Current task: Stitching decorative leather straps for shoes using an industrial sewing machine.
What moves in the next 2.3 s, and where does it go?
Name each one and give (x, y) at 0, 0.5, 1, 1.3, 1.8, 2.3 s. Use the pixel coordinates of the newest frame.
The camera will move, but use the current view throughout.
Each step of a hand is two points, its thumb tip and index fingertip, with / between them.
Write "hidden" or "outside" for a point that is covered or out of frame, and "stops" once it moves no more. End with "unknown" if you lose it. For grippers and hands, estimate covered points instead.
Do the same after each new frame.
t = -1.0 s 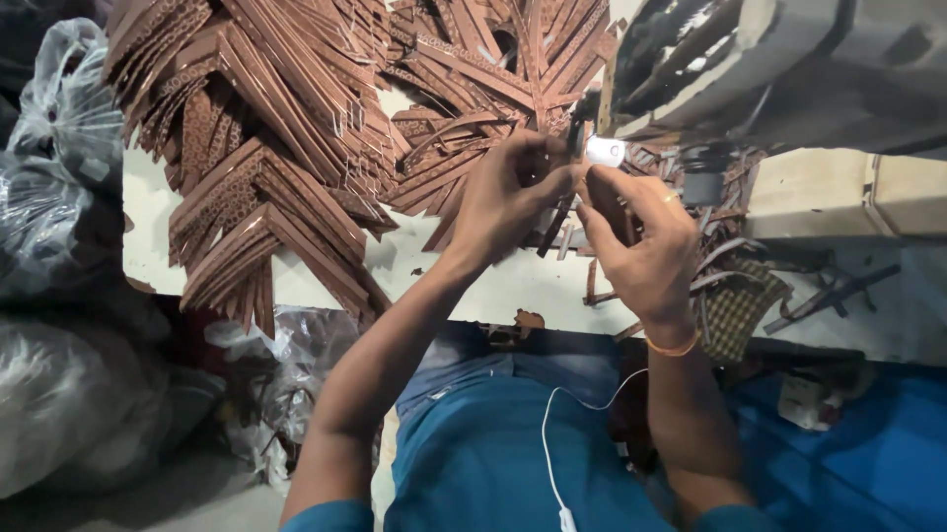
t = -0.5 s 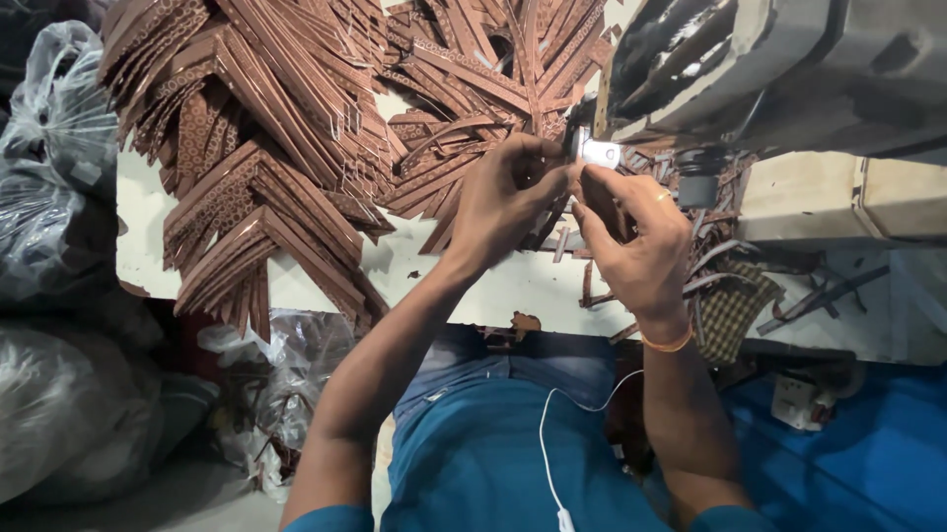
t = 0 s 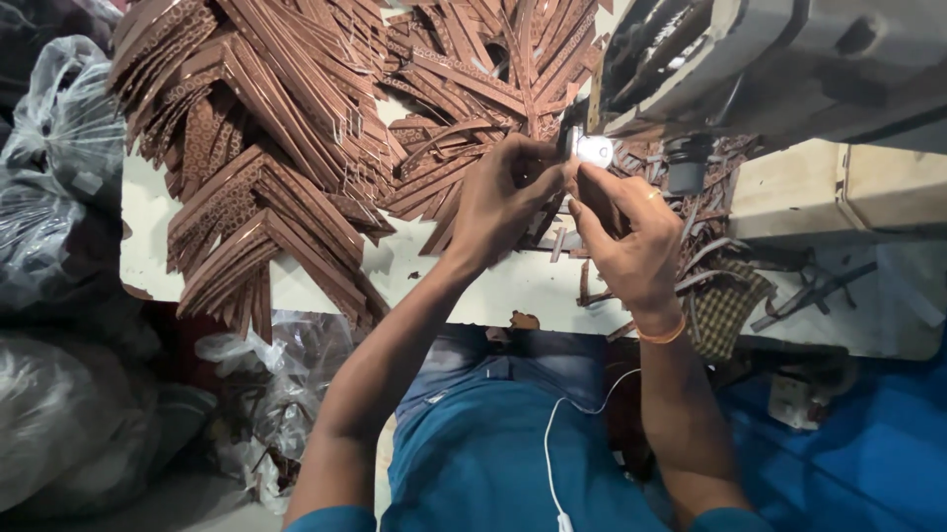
left hand: (564, 169)/(547, 157) (564, 171)/(550, 158) (552, 166)/(550, 155) (553, 166)/(550, 150) (562, 171)/(551, 142) (563, 171)/(555, 126)
right hand: (574, 205)/(586, 166) (572, 207)/(584, 163) (575, 188)/(581, 176) (567, 209)/(566, 201) (591, 200)/(584, 164) (598, 200)/(585, 153)

